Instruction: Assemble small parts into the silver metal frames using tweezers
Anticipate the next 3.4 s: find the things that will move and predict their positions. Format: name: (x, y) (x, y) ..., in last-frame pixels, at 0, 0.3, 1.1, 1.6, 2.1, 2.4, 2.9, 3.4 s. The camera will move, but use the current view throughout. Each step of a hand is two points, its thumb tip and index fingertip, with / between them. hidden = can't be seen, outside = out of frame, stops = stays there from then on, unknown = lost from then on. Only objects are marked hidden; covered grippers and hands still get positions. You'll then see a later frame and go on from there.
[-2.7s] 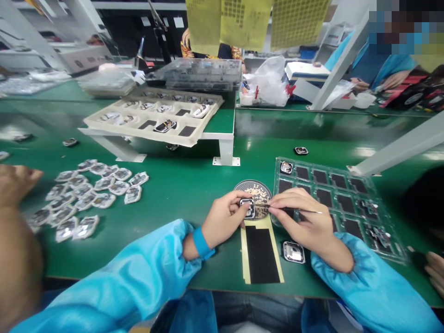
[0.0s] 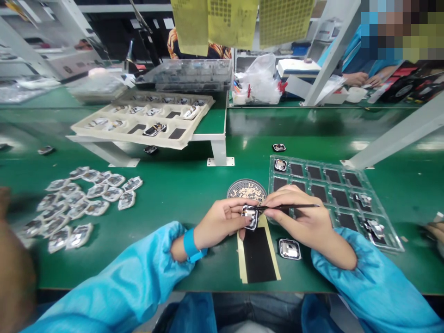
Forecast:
black tweezers: (286, 206) (287, 210) (286, 199) (419, 179) (379, 197) (340, 186) (265, 205) (265, 198)
silver metal frame: (250, 217) (249, 214) (249, 214) (245, 213) (244, 218) (239, 212) (243, 203) (245, 201)
small circuit board: (363, 200) (363, 200) (363, 200) (363, 200) (364, 200) (316, 185) (248, 211) (250, 204)
left hand: (257, 221)/(259, 204) (256, 218)/(255, 200) (256, 217)/(256, 202) (258, 217)/(247, 201) (254, 211)/(248, 208) (244, 199)/(243, 201) (243, 209)/(245, 188) (249, 212)/(247, 189)
right hand: (268, 212)/(267, 207) (265, 212)/(265, 208) (268, 203)/(270, 201) (395, 173)/(374, 176) (372, 202)/(373, 197) (323, 190)/(326, 184) (249, 209)/(254, 215) (252, 204)/(260, 216)

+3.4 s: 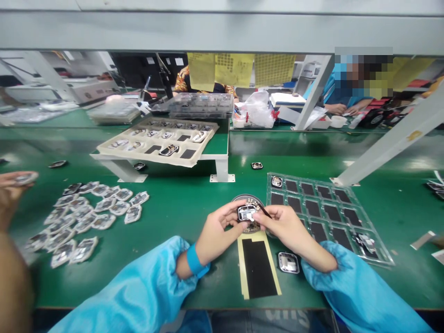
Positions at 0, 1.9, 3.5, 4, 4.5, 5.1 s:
black tweezers: (264, 211) (260, 220) (263, 210) (294, 192) (274, 218) (267, 220)
silver metal frame: (246, 214) (224, 238) (223, 191) hidden hidden hidden
silver metal frame: (257, 166) (257, 166) (257, 166) (257, 166) (212, 171) (243, 227)
left hand: (250, 224)/(248, 203) (248, 223)/(249, 213) (214, 191)/(214, 183) (230, 160)/(227, 159) (206, 175)/(201, 172) (248, 224)/(249, 218)
right hand: (253, 215)/(260, 228) (246, 226)/(249, 223) (257, 213)/(254, 212) (287, 195)/(281, 203) (268, 223)/(265, 220) (260, 228)/(259, 226)

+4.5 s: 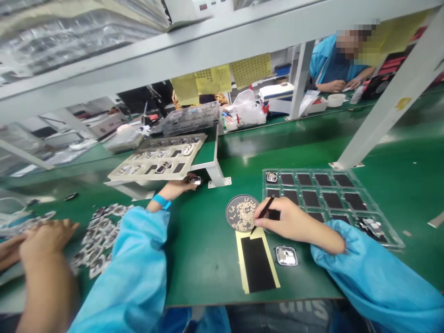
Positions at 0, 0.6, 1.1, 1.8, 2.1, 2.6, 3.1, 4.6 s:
black tweezers: (262, 216) (258, 219) (259, 218) (261, 222) (260, 222) (262, 217) (262, 211) (293, 200)
silver metal frame: (196, 181) (233, 228) (235, 231) (236, 231) (236, 231) (235, 229) (233, 227) (228, 229)
small circuit board: (370, 226) (370, 226) (370, 226) (370, 226) (370, 226) (370, 226) (370, 226) (276, 201)
left hand: (201, 183)/(197, 181) (241, 224)/(243, 219) (240, 229)/(246, 222) (239, 229)/(246, 222) (238, 230)/(245, 222) (238, 232)/(246, 220) (236, 226)/(243, 217) (235, 213)/(243, 218)
right hand: (256, 222)/(254, 219) (252, 227)/(251, 225) (252, 224)/(248, 222) (252, 225)/(246, 225) (251, 224)/(246, 225) (254, 224)/(250, 221) (256, 216)/(258, 216) (282, 205)/(285, 205)

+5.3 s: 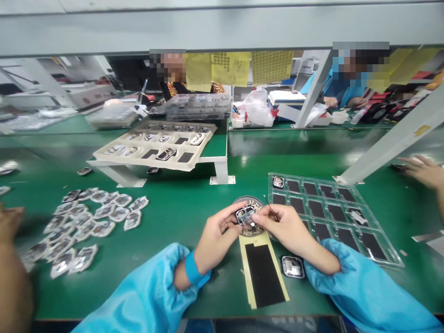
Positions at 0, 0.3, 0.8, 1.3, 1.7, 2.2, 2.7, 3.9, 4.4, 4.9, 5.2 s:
black tweezers: (271, 209) (270, 212) (269, 212) (268, 210) (267, 210) (263, 211) (277, 210) (263, 221) (271, 205) (321, 178) (310, 186)
silver metal frame: (246, 216) (246, 217) (245, 218) (245, 218) (248, 217) (245, 217) (246, 219) (241, 222) (217, 199) hidden hidden
left hand: (245, 225)/(248, 203) (248, 226)/(246, 204) (248, 226)/(248, 205) (249, 225)/(249, 207) (250, 223)/(251, 209) (251, 220)/(251, 212) (245, 222)/(250, 214) (242, 224)/(249, 217) (216, 197)/(218, 198) unknown
right hand: (253, 217)/(255, 222) (253, 217)/(256, 223) (251, 216)/(256, 222) (250, 220)/(254, 212) (251, 218)/(250, 216) (249, 218)/(249, 218) (262, 213)/(259, 212) (254, 225)/(252, 224) (266, 205)/(263, 205) (312, 177)/(304, 192) (304, 180)/(301, 193)

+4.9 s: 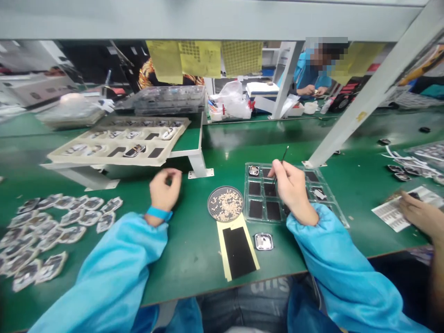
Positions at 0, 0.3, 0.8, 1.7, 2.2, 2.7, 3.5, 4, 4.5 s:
black tweezers: (281, 163) (275, 171) (262, 193) (261, 198) (263, 197) (256, 196) (245, 211) (251, 205) (252, 210)
silver metal frame: (263, 241) (263, 241) (235, 215) (234, 212) (234, 212) (231, 211) (216, 213) (221, 216) (220, 216)
right hand: (274, 163)/(269, 177) (269, 166)/(269, 179) (251, 199)/(252, 197) (250, 205)/(249, 202) (251, 204)/(251, 201) (251, 199)/(252, 199) (235, 221)/(234, 218) (238, 212)/(237, 210) (236, 213)/(235, 211)

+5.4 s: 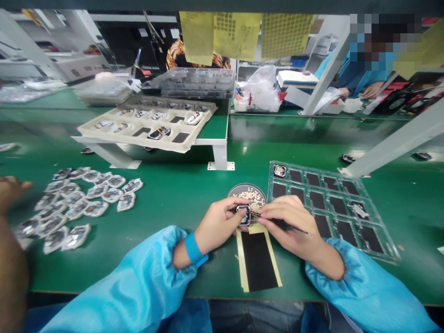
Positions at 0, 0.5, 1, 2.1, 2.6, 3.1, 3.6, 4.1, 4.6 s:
black tweezers: (281, 223) (287, 219) (317, 194) (291, 163) (281, 198) (272, 215) (273, 214) (279, 212) (280, 217)
silver metal frame: (243, 215) (244, 212) (239, 203) (205, 193) stops
silver metal frame: (280, 171) (280, 171) (280, 171) (280, 168) (247, 213) (239, 217) stops
left hand: (250, 211)/(251, 204) (247, 205)/(251, 199) (246, 202)/(237, 193) (240, 198)/(243, 196) (257, 214)/(256, 202) (248, 211)/(245, 206) (244, 211)/(244, 206) stops
right hand: (264, 222)/(262, 218) (266, 222)/(267, 218) (311, 189)/(297, 201) (286, 165)/(286, 165) (275, 202)/(268, 202) (263, 220)/(262, 217) (267, 216)/(267, 215) (267, 215)/(267, 211) (268, 220)/(267, 215)

